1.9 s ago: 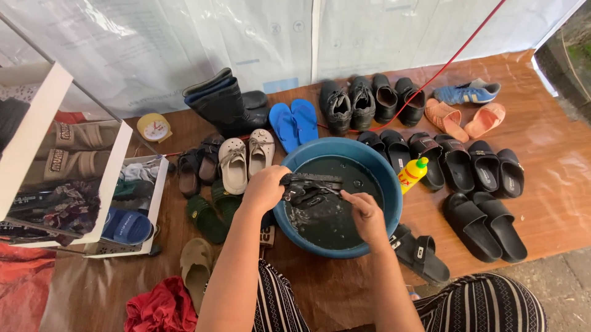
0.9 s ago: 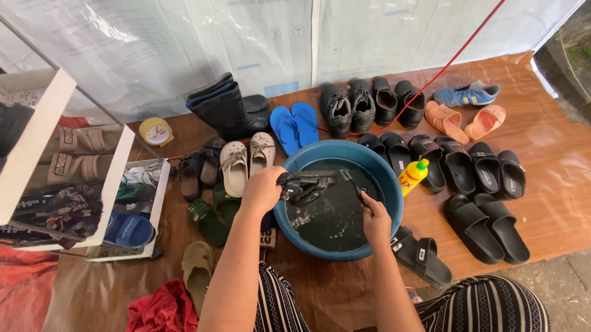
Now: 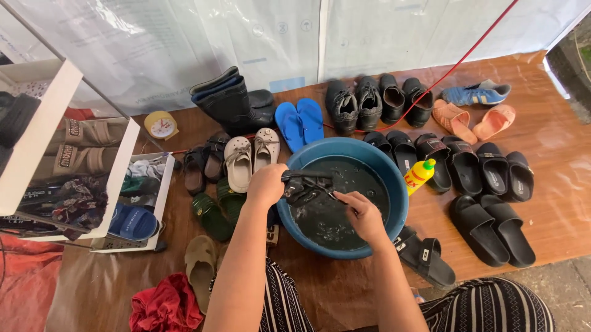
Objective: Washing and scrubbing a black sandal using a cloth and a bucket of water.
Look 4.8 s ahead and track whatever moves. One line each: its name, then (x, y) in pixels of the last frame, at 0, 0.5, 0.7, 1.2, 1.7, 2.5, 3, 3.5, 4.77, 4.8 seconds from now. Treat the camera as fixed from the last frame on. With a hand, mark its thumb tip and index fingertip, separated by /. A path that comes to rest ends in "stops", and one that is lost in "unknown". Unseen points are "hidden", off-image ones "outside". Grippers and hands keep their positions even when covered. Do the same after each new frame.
black two-strap sandal: (305, 184) (310, 188) (308, 183) (307, 184) (305, 179) (310, 186) (311, 184) (309, 184) (317, 183) (316, 183)
black toothbrush: (331, 195) (330, 193) (336, 193) (351, 186) (346, 184) (340, 183) (344, 221) (321, 188) (348, 184) (356, 186)
left hand: (279, 181)/(285, 174) (281, 184)/(289, 174) (281, 182)/(289, 172) (282, 181)/(288, 170) (279, 179)/(284, 167) (286, 183)/(293, 172) (286, 180)/(294, 172) (286, 179)/(292, 172) (294, 182)/(290, 175) (294, 182)/(290, 175)
right hand: (350, 209)/(337, 194) (356, 207)/(342, 196) (357, 209)/(346, 197) (362, 210)/(357, 194) (358, 212)/(353, 194) (357, 213)/(352, 193) (357, 229)/(351, 221) (341, 212)/(333, 195) (358, 208)/(353, 190) (361, 208)/(356, 190)

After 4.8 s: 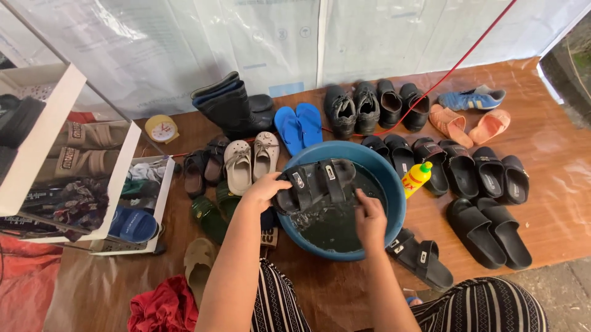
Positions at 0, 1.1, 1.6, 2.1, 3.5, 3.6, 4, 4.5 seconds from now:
black two-strap sandal: (315, 184) (311, 166) (308, 159) (306, 162) (311, 168) (315, 172) (319, 180) (317, 181)
black toothbrush: (354, 187) (337, 183) (336, 181) (345, 222) (329, 194) (338, 192) stops
left hand: (293, 184)/(289, 177) (293, 168)/(287, 169) (292, 166)/(290, 165) (291, 169)/(286, 172) (294, 174)/(289, 176) (295, 175)/(290, 177) (298, 180)/(293, 182) (299, 182)/(296, 184)
right hand: (359, 209)/(354, 191) (353, 210)/(346, 193) (346, 210)/(343, 193) (353, 235)/(348, 225) (354, 210)/(343, 199) (359, 207)/(348, 198) stops

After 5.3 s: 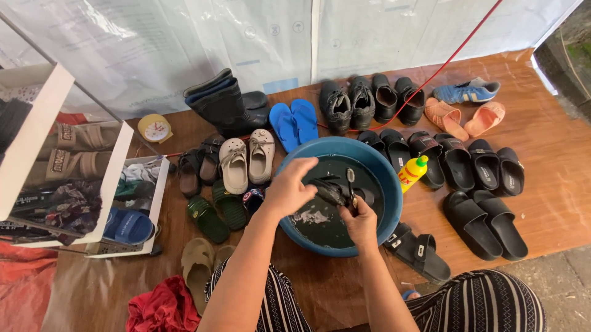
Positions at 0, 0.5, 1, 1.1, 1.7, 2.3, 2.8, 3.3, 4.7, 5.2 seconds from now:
black two-strap sandal: (334, 193) (326, 188) (314, 184) (315, 186) (315, 176) (317, 168) (305, 167) (305, 172) (307, 170) (306, 166)
black toothbrush: (351, 186) (344, 186) (335, 194) (335, 191) (327, 191) (336, 190) (328, 230) (328, 190) (336, 189) (327, 186)
left hand: (313, 185)/(312, 160) (315, 195)/(314, 184) (301, 190)/(301, 178) (301, 191)/(301, 179) (300, 185)/(298, 173) (301, 179)/(295, 168) (290, 177)/(285, 165) (291, 180)/(287, 169) (291, 183)/(289, 169) (290, 175)/(285, 165)
right hand: (340, 206)/(345, 198) (341, 205)/(348, 183) (344, 211)/(340, 194) (345, 210)/(343, 193) (341, 211)/(341, 197) (341, 210)/(341, 199) (346, 232)/(341, 228) (338, 206)/(335, 194) (349, 205)/(345, 194) (339, 207)/(338, 196)

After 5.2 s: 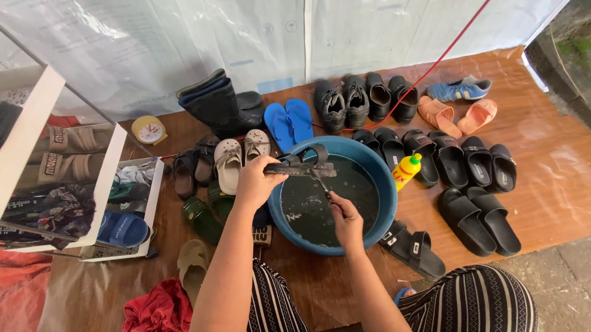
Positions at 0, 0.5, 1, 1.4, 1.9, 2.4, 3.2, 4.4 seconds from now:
black two-strap sandal: (301, 165) (303, 164) (308, 169) (307, 169) (305, 168) (312, 178) (323, 185) (293, 175)
black toothbrush: (322, 184) (318, 184) (313, 185) (315, 186) (330, 183) (341, 170) (347, 167) (343, 199)
left hand: (285, 174)/(280, 165) (290, 174)/(283, 166) (296, 176)/(289, 169) (293, 175)/(287, 170) (289, 179)/(284, 169) (292, 188)/(291, 174) (298, 200)/(310, 173) (278, 175)/(284, 174)
right hand: (335, 206)/(333, 194) (331, 207)/(330, 195) (328, 206)/(326, 195) (331, 207)/(330, 195) (341, 207)/(342, 194) (336, 198)/(345, 182) (338, 190)/(339, 196) (351, 216)/(346, 203)

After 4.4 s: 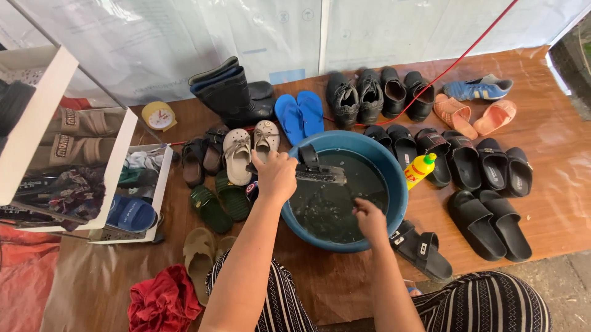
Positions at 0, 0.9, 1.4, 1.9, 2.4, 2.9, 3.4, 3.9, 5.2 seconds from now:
black two-strap sandal: (303, 170) (307, 169) (300, 166) (301, 166) (305, 167) (302, 166) (302, 168) (300, 169) (307, 158)
black toothbrush: (352, 196) (347, 184) (348, 183) (349, 183) (346, 188) (356, 185) (351, 189) (343, 190) (360, 175)
right hand: (359, 214)/(354, 200) (364, 198)/(358, 187) (362, 198)/(357, 187) (365, 199)/(360, 188) (361, 200)/(355, 190) (370, 198)/(366, 188) (369, 198)/(363, 190) (363, 198)/(358, 189) (368, 195)/(368, 186)

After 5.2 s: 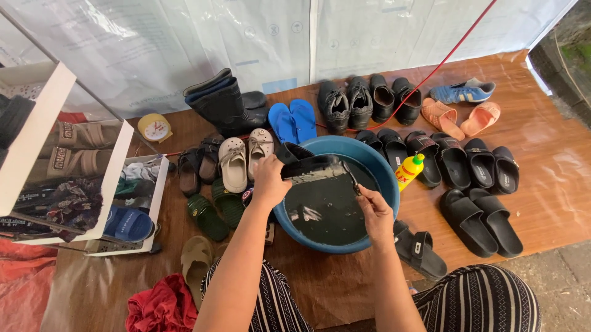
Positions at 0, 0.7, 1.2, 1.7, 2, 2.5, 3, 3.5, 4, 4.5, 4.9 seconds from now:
black two-strap sandal: (299, 162) (290, 164) (289, 164) (286, 163) (289, 163) (295, 165) (296, 162) (307, 164) (308, 165) (295, 159) (292, 149)
black toothbrush: (351, 176) (339, 184) (329, 221) (346, 174) (342, 178) (345, 179) (344, 186) (339, 215) (352, 161) (346, 170) (335, 174)
left hand: (284, 178)/(287, 164) (273, 173)/(271, 159) (271, 165)/(274, 161) (271, 165)/(274, 164) (272, 171)/(275, 167) (280, 175)/(281, 160) (281, 173)/(278, 160) (297, 161)/(299, 155) (322, 174)/(319, 183) (301, 160)/(298, 172) (307, 163)/(304, 171)
right hand: (359, 195)/(359, 187) (350, 199)/(348, 190) (346, 224)/(339, 219) (357, 203)/(352, 187) (352, 202)/(348, 188) (358, 199)/(355, 187) (353, 200)/(351, 191) (344, 183)/(338, 192) (341, 183)/(351, 174) (351, 201)/(353, 180) (344, 205)/(343, 182)

